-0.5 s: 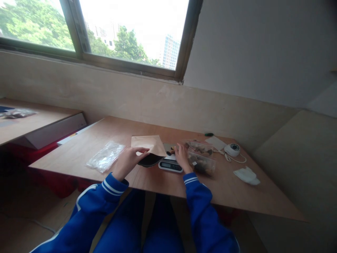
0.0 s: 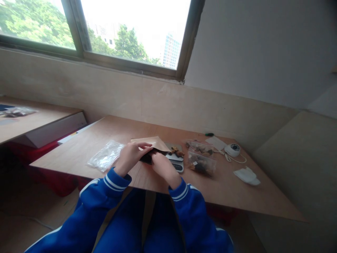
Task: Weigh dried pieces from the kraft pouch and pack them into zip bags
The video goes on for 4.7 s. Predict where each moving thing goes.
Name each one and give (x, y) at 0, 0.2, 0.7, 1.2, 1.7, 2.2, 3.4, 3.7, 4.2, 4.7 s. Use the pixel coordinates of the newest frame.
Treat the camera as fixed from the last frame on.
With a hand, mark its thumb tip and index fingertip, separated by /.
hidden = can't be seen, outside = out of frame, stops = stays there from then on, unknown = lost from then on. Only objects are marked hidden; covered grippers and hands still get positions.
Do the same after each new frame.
kraft paper pouch: (150, 146) (151, 148) (150, 148) (149, 146) (142, 144) stops
handful of dried brown pieces: hidden hidden (146, 161) (153, 149) (166, 143) (165, 144) (169, 143) (171, 143) stops
single dried brown piece: hidden hidden hidden hidden hidden hidden (160, 147) (160, 147) (159, 144) (166, 144)
left hand: (152, 148)/(151, 146) (154, 152)/(153, 151) (153, 150)/(153, 148) (149, 144)/(150, 142) (137, 155)/(139, 152) (135, 162)/(139, 159) (134, 163)/(139, 159) (134, 163)/(138, 158) (134, 162)/(139, 158) (134, 162)/(136, 155)

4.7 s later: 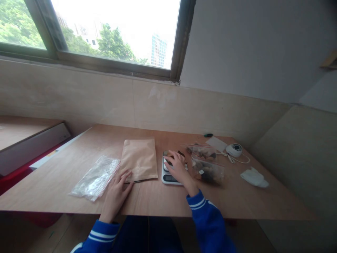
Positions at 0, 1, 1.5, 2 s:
left hand: (132, 182)/(133, 173) (143, 184)/(144, 178) stops
right hand: (166, 163)/(163, 159) (140, 175)/(133, 175) unknown

